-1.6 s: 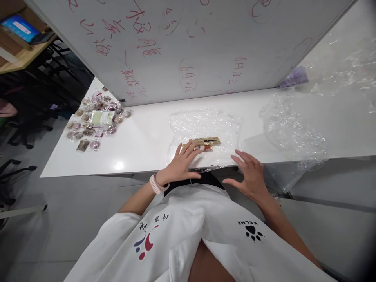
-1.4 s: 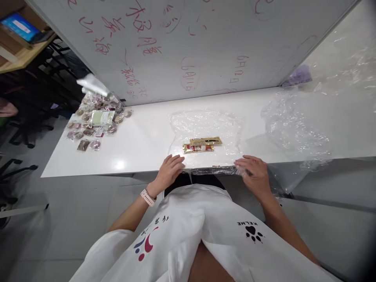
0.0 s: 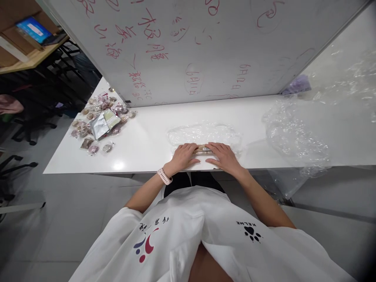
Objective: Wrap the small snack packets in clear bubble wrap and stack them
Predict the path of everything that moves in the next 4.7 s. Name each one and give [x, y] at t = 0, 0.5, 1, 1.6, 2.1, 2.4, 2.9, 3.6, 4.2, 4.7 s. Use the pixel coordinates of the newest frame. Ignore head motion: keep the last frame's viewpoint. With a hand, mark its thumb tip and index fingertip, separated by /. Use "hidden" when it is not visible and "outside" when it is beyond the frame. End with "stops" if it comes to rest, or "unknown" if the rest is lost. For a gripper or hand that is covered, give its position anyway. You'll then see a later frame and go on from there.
gold snack packets: [203, 149] [197, 146] [192, 143] [198, 147] [203, 147] [196, 146] [203, 148] [204, 144] [204, 140] [202, 128]
clear plastic wrap sheet: [204, 139] [203, 142] [200, 142] [210, 141] [207, 141] [203, 138] [204, 142] [207, 139] [204, 139] [202, 128]
left hand: [198, 154]/[198, 148] [189, 140]/[186, 137] [172, 153]/[171, 151] [198, 149]/[195, 137] [197, 149]/[197, 139] [196, 150]/[196, 137] [201, 154]/[206, 145] [200, 144]/[203, 144] [201, 142]/[204, 139] [201, 121]/[201, 118]
right hand: [208, 155]/[205, 146] [203, 144]/[201, 140] [198, 147]/[194, 138] [198, 150]/[193, 147] [216, 149]/[217, 142] [199, 147]/[193, 141] [210, 135]/[210, 128] [208, 146]/[205, 143] [208, 139]/[204, 138] [206, 136]/[201, 127]

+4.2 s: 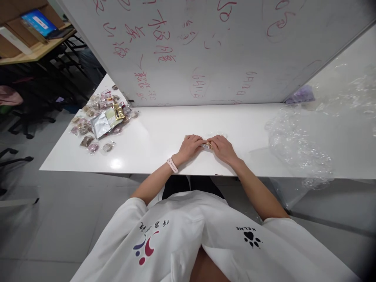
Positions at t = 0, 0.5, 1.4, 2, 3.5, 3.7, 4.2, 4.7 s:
gold snack packets: [206, 144] [205, 132] [317, 81] hidden hidden hidden hidden hidden
clear plastic wrap sheet: [207, 143] [205, 132] [317, 81] hidden hidden hidden hidden hidden
clear plastic wrap sheet: [299, 147] [299, 147] [299, 147] [288, 147] [181, 156] [186, 154] [188, 149] [191, 147]
left hand: [203, 146]/[206, 144] [204, 125]/[204, 122] [194, 133]/[191, 127] [194, 134]/[193, 127] [162, 151]/[164, 154] [169, 155]/[168, 159] [165, 151]/[164, 155] [175, 147]/[169, 135]
right hand: [211, 144]/[207, 142] [208, 140]/[204, 131] [293, 92]/[298, 86] [286, 133]/[290, 130] [216, 144]/[225, 133] [198, 142]/[208, 129] [212, 136]/[212, 128] [213, 157]/[207, 151]

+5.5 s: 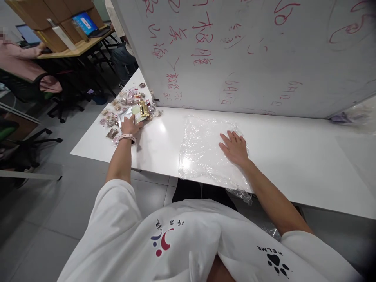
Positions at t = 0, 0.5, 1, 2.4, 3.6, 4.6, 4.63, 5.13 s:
clear plastic wrap sheet: [213, 151] [213, 151] [213, 151] [213, 153] [215, 141] stops
silver foil pouches: [128, 118] [118, 115] [165, 140] [213, 153] [215, 148] [221, 143] stops
left hand: [143, 123]/[131, 114] [117, 120]/[120, 119] [157, 147]/[154, 143] [184, 178]/[187, 178] [204, 158]/[209, 147] [218, 139]/[219, 128] [221, 144]/[222, 131] unknown
right hand: [221, 144]/[221, 135] [220, 144]/[221, 135] [221, 144]/[221, 135] [228, 182]/[222, 158] [218, 161]/[216, 144] [230, 140]/[233, 146] [230, 140]/[232, 145] [246, 144]/[243, 140]

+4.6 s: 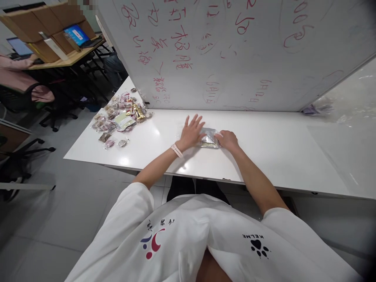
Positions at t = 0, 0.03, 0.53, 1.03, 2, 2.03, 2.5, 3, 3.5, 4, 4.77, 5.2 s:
clear plastic wrap sheet: [204, 137] [204, 137] [203, 137] [200, 135] [235, 163] [239, 162] outside [339, 92] [328, 99] stops
silver foil pouches: [206, 138] [206, 138] [205, 137] [203, 135] [237, 162] [241, 162] outside [340, 92] [328, 99] stops
clear plastic wrap sheet: [344, 155] [344, 155] [344, 155] [344, 155] [344, 155] [344, 155] [344, 155] [344, 155] [344, 155] [323, 161] [218, 153] [221, 148]
right hand: [216, 135]/[219, 140] [216, 135]/[218, 140] [228, 137]/[227, 135] [204, 132]/[207, 132] [238, 168]/[233, 160] [240, 169]/[235, 161] [369, 108]/outside [324, 104]/[345, 96] [258, 157]/[265, 148] [290, 161]/[299, 164] [204, 156]/[202, 147] [221, 155]/[221, 146]

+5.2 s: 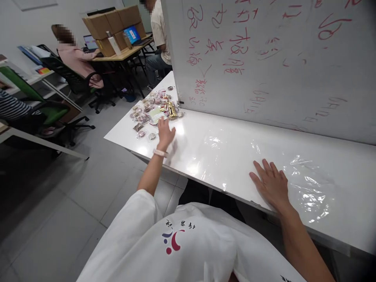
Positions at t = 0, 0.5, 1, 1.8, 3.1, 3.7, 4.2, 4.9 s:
clear plastic wrap sheet: [261, 171] [261, 171] [261, 171] [261, 171] [261, 171] [261, 171] [259, 168] [275, 169]
gold snack packets: [170, 108] [172, 106] [165, 97] [171, 88] [243, 165] [240, 168] [239, 168] [242, 166]
left hand: [177, 129]/[171, 119] [176, 111]/[169, 101] [167, 105]/[162, 99] [174, 100]/[171, 100] [248, 176]/[247, 158] [222, 170]/[215, 154] [199, 158]/[196, 163] [257, 172]/[266, 166]
right hand: [253, 174]/[255, 163] [253, 174]/[254, 164] [253, 176]/[255, 164] [250, 171]/[250, 161] [258, 167]/[253, 160] [255, 170]/[251, 160] [236, 177]/[233, 166] [248, 177]/[239, 170]

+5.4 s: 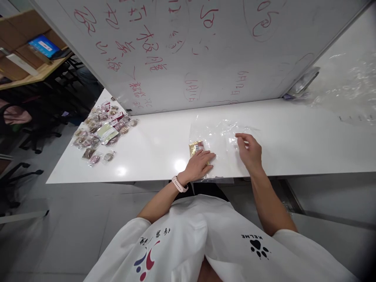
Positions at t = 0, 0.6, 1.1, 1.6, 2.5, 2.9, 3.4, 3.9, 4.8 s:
clear plastic wrap sheet: [220, 146] [219, 144] [216, 146] [216, 147] [211, 152] [213, 148] [215, 152] [214, 152] [210, 151]
gold snack packets: [198, 154] [197, 153] [201, 159] [206, 154] [188, 164] [199, 161] [201, 164] [203, 166] [208, 157]
left hand: [213, 166]/[217, 156] [216, 169]/[218, 161] [192, 156]/[189, 152] [221, 165]/[220, 148] [192, 161]/[184, 149] [216, 176]/[207, 155] [192, 170]/[189, 162] [208, 166]/[202, 154] [212, 157]/[211, 150]
right hand: [234, 141]/[227, 137] [203, 132]/[200, 129] [203, 152]/[199, 151] [211, 150]/[206, 148] [191, 162]/[188, 154] [199, 152]/[197, 153] [202, 153]/[195, 151] [202, 150]/[197, 149] [226, 146]/[228, 142]

